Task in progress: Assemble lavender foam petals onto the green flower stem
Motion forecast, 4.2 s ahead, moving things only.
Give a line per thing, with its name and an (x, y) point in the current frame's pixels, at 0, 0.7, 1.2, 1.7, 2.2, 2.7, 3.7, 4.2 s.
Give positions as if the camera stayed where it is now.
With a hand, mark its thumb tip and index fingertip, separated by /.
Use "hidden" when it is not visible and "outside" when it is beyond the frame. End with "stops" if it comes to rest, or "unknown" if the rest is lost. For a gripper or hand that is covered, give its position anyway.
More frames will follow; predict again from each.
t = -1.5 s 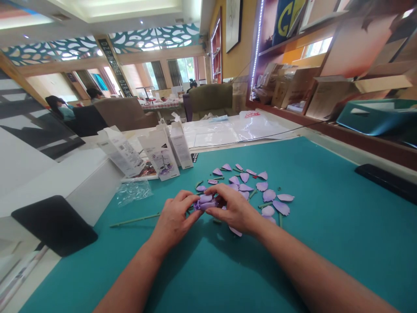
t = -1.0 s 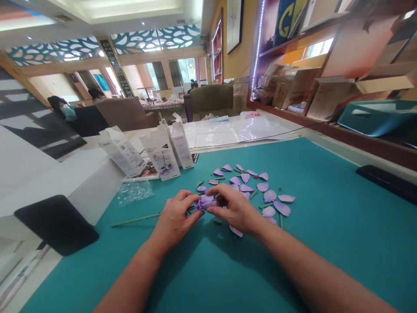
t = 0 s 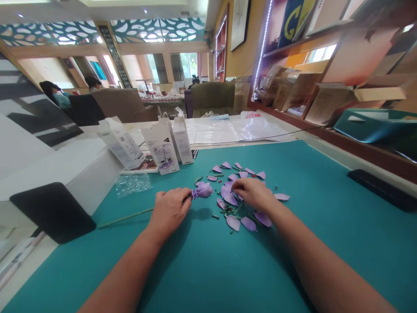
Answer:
lavender flower on green stem: (201, 190) (211, 180) (212, 185) (214, 186) (214, 187) (213, 188) (210, 186) (209, 187)
lavender foam petal: (235, 186) (236, 176) (226, 181) (218, 188) (218, 189) (216, 188) hidden hidden
lavender foam petal: hidden hidden hidden hidden hidden hidden (241, 184) (232, 192)
left hand: (190, 196)/(192, 198) (201, 187)/(202, 192) (203, 190)/(202, 196) (204, 192)/(203, 197) (204, 193)/(204, 199) (203, 193)/(203, 198) (199, 190)/(199, 197) (198, 190)/(199, 197)
right hand: (237, 190)/(231, 192) (235, 179)/(238, 184) (229, 184)/(231, 198) (223, 192)/(227, 198) (221, 193)/(228, 200) (221, 191)/(226, 199) (244, 191)/(240, 194) (236, 194)/(238, 199)

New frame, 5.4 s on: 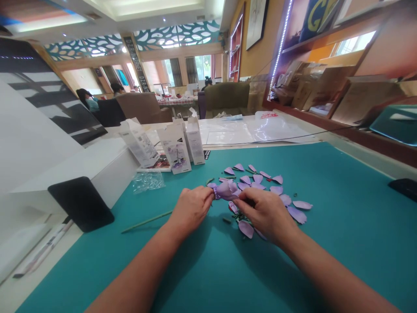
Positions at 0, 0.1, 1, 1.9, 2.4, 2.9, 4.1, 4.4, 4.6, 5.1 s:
left hand: (214, 195)/(214, 201) (214, 194)/(213, 202) (215, 196)/(214, 202) (217, 198)/(222, 193) (218, 196)/(223, 191) (217, 197)/(216, 201) (220, 202)/(221, 189) stops
right hand: (236, 200)/(240, 209) (236, 200)/(240, 210) (234, 202)/(241, 213) (241, 193)/(242, 201) (239, 193)/(241, 199) (240, 196)/(240, 200) (235, 195)/(237, 201) stops

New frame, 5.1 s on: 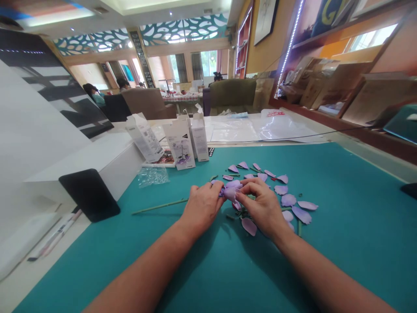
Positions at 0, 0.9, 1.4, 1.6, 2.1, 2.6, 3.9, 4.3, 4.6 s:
left hand: (225, 196)/(223, 188) (219, 191)/(223, 183) (223, 194)/(227, 185) (225, 195)/(226, 188) (222, 194)/(224, 194) (223, 194)/(225, 194) (223, 195)/(223, 197) (217, 188)/(218, 193) (219, 187)/(219, 193)
right hand: (236, 192)/(239, 200) (243, 186)/(243, 183) (241, 189)/(242, 183) (241, 191)/(242, 188) (240, 192)/(240, 192) (243, 190)/(243, 190) (240, 193)/(238, 192) (248, 185)/(243, 187) (249, 185)/(244, 181)

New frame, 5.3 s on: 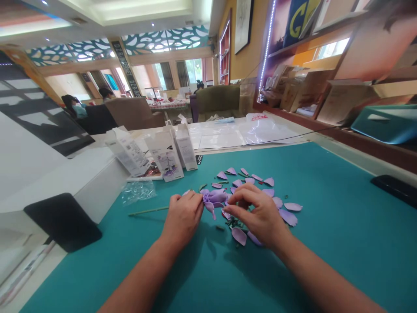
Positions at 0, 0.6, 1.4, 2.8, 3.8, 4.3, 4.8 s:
lavender flower on green stem: (212, 198) (212, 198) (212, 200) (219, 187) (212, 166) (217, 157) (225, 155)
lavender foam petal: hidden hidden hidden (236, 193) (256, 164) (248, 165) (247, 163)
left hand: (203, 200)/(204, 207) (202, 200)/(205, 206) (201, 200)/(204, 208) (212, 198)/(208, 196) (212, 177)/(213, 177) (225, 179)/(223, 174) (226, 172)/(224, 162)
right hand: (225, 207)/(229, 208) (216, 215)/(222, 211) (230, 199)/(223, 198) (243, 200)/(233, 197) (254, 169)/(257, 175) (249, 169)/(250, 176) (258, 164)/(252, 174)

